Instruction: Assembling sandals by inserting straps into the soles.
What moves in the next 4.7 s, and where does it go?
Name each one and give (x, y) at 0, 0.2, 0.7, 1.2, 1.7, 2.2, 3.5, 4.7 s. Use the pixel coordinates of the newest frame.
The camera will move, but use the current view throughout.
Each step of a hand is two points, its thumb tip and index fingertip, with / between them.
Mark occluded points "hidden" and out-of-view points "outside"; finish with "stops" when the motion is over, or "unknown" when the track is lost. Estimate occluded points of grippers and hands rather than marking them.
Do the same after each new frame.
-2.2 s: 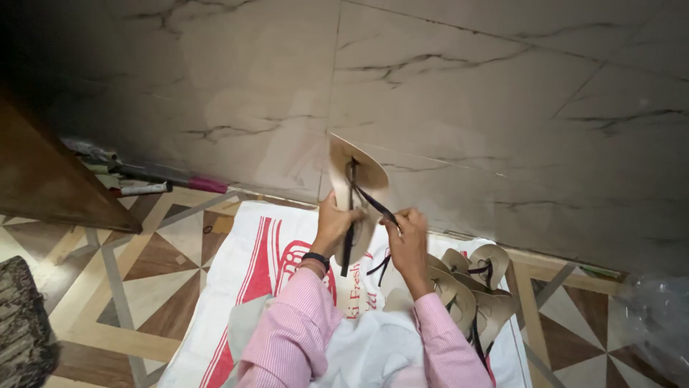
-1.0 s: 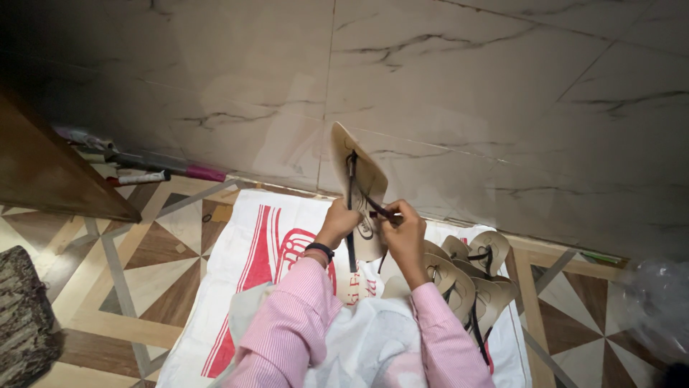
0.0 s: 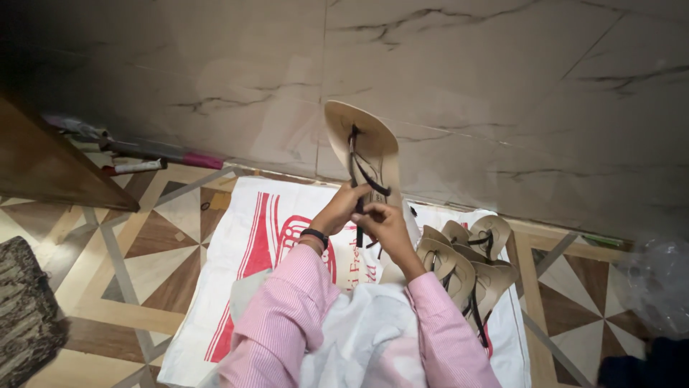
beige sandal with black straps: (368, 172) (369, 168) (378, 178) (390, 172) (380, 174) (378, 170) (362, 202) hidden
beige sandal with black straps: (452, 275) (452, 275) (452, 275) (452, 275) (452, 275) (452, 275) (438, 271) (363, 187)
left hand: (367, 188)/(371, 192) (362, 182)/(370, 184) (367, 213)/(379, 196) (373, 205)/(386, 191) (371, 211)/(383, 185) (370, 209)/(383, 185) (366, 216)/(359, 207) (360, 177)/(363, 183)
right hand: (354, 219)/(356, 219) (365, 209)/(362, 212) (390, 195)/(395, 195) (374, 204)/(382, 204) (396, 192)/(408, 183) (395, 194)/(403, 186) (455, 265)/(464, 256) (391, 192)/(394, 180)

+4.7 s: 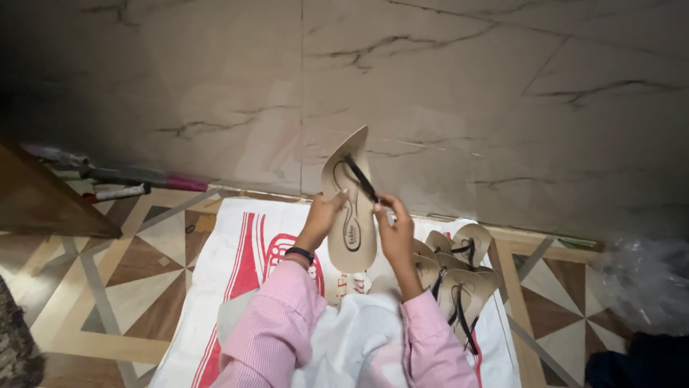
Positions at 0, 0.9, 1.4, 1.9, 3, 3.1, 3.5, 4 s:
beige sandal with black straps: (350, 203) (361, 200) (351, 200) (347, 201) (347, 203) (347, 198) (338, 198) (370, 198)
left hand: (346, 193)/(349, 198) (352, 215)/(350, 208) (348, 217)/(345, 208) (353, 225)/(355, 218) (364, 226)/(364, 233) (363, 223)/(363, 231) (359, 205)/(360, 227) (364, 247)/(376, 219)
right hand: (376, 207)/(379, 195) (386, 217)/(393, 220) (371, 223)/(377, 213) (367, 223)/(376, 213) (369, 225)/(373, 216) (370, 225)/(377, 222) (365, 229)/(361, 226) (381, 217)/(385, 224)

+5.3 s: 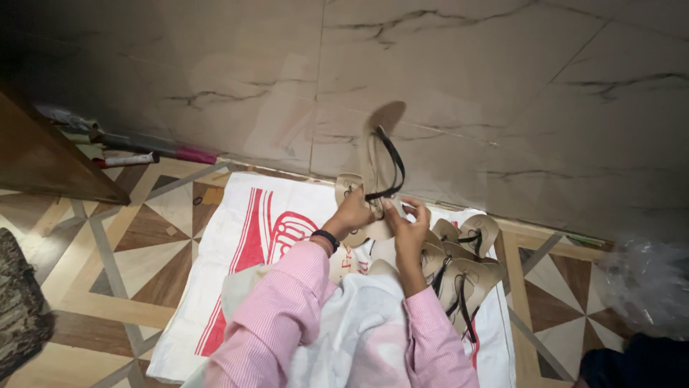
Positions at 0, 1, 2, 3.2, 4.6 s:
beige sandal with black straps: (379, 172) (354, 203) (334, 211) stops
beige sandal with black straps: hidden (442, 265) (413, 209) (348, 183) (358, 177)
left hand: (383, 209)/(381, 192) (356, 203)/(341, 201) (375, 230)/(363, 190) (357, 184)/(352, 179) (364, 190)/(362, 194)
right hand: (390, 204)/(402, 198) (430, 258)/(461, 252) (429, 186)/(426, 184) (390, 187)/(387, 182) (383, 188)/(386, 185)

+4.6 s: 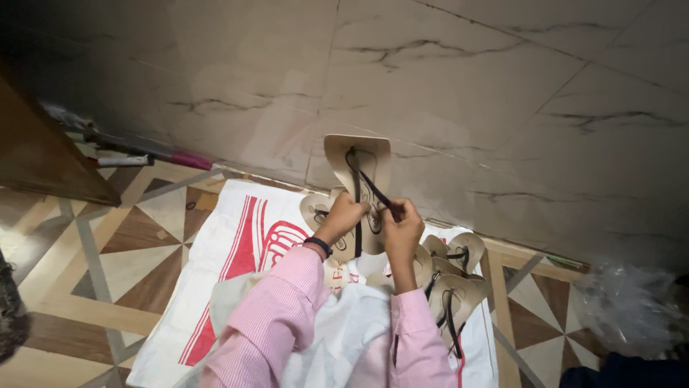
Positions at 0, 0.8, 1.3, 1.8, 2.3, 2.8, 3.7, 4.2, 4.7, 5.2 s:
beige sandal with black straps: (362, 194) (367, 189) (372, 193) (370, 188) (374, 189) (362, 179) (346, 206) (347, 196) stops
beige sandal with white underside: (375, 265) (375, 265) (375, 265) (375, 265) (375, 265) (375, 265) (380, 240) (375, 220) (373, 188) (349, 190)
left hand: (366, 207)/(364, 211) (369, 189)/(369, 206) (365, 209)/(365, 219) (361, 209)/(364, 212) (359, 202)/(366, 212) (355, 184)/(361, 188) (365, 207)/(350, 191) (374, 210)/(360, 194) (372, 201)/(358, 187) (343, 188)/(351, 192)
right hand: (385, 207)/(389, 203) (364, 222)/(373, 223) (387, 205)/(394, 211) (367, 214)/(375, 215) (355, 224)/(363, 222) (389, 212)/(386, 208) (380, 266)/(379, 258) (375, 258)/(374, 252) (378, 221)/(368, 203) (373, 203)/(393, 182)

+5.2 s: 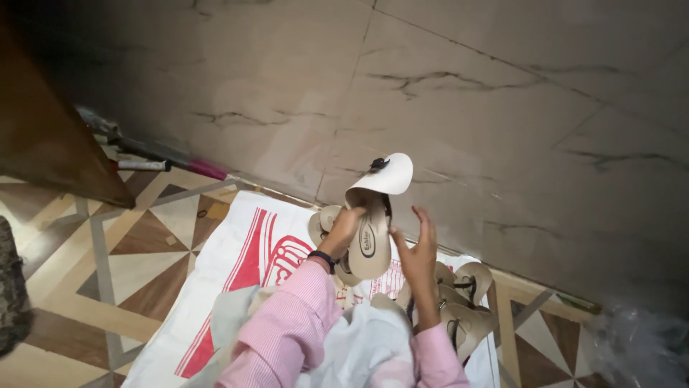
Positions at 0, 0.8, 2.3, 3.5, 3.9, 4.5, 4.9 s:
beige sandal with white underside: (375, 213) (368, 209) (371, 221) (378, 201) (398, 217) (391, 211) (387, 211)
left hand: (362, 210)/(369, 213) (376, 210)/(379, 223) (366, 237)/(363, 236) (386, 216)/(384, 238) (379, 250)/(382, 245) (380, 246)/(386, 232) (379, 251)/(384, 244)
right hand: (393, 227)/(414, 208) (369, 235)/(381, 213) (397, 233)/(398, 223) (379, 240)/(381, 242) (406, 236)/(405, 239) (385, 239)/(391, 243) (388, 238)/(395, 243)

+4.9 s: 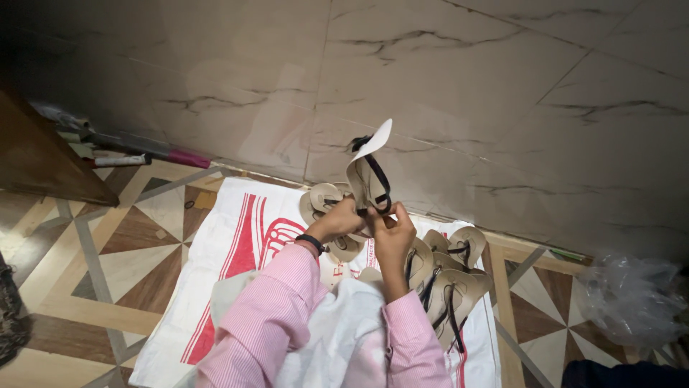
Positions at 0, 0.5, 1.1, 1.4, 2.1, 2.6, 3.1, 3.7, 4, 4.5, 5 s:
beige sandal with white underside: (369, 181) (371, 181) (364, 179) (364, 182) (366, 188) (349, 201) (347, 189) (338, 193) stops
beige sandal with black straps: (420, 267) (420, 267) (420, 267) (420, 267) (420, 267) (420, 267) (404, 249) (395, 175) (363, 185) (357, 191) (386, 162)
beige sandal with black straps: hidden hidden hidden hidden hidden hidden (434, 272) (435, 232) (404, 209) (426, 267) (437, 262)
left hand: (366, 223)/(371, 215) (374, 216)/(377, 207) (366, 218)/(375, 208) (368, 221)/(371, 221) (365, 226)/(365, 221) (350, 206)/(339, 191) (361, 216)/(357, 208) (370, 201)/(354, 224) (371, 190)/(373, 195) (367, 193)/(361, 175) (376, 208)/(375, 204)
right hand: (372, 209)/(379, 213) (368, 212)/(374, 213) (380, 208)/(386, 206) (366, 213)/(369, 213) (381, 222)/(384, 211) (404, 287)/(413, 284) (400, 295)/(401, 306) (422, 241)/(428, 226) (403, 234)/(400, 225) (436, 257)/(439, 255) (380, 217)/(381, 213)

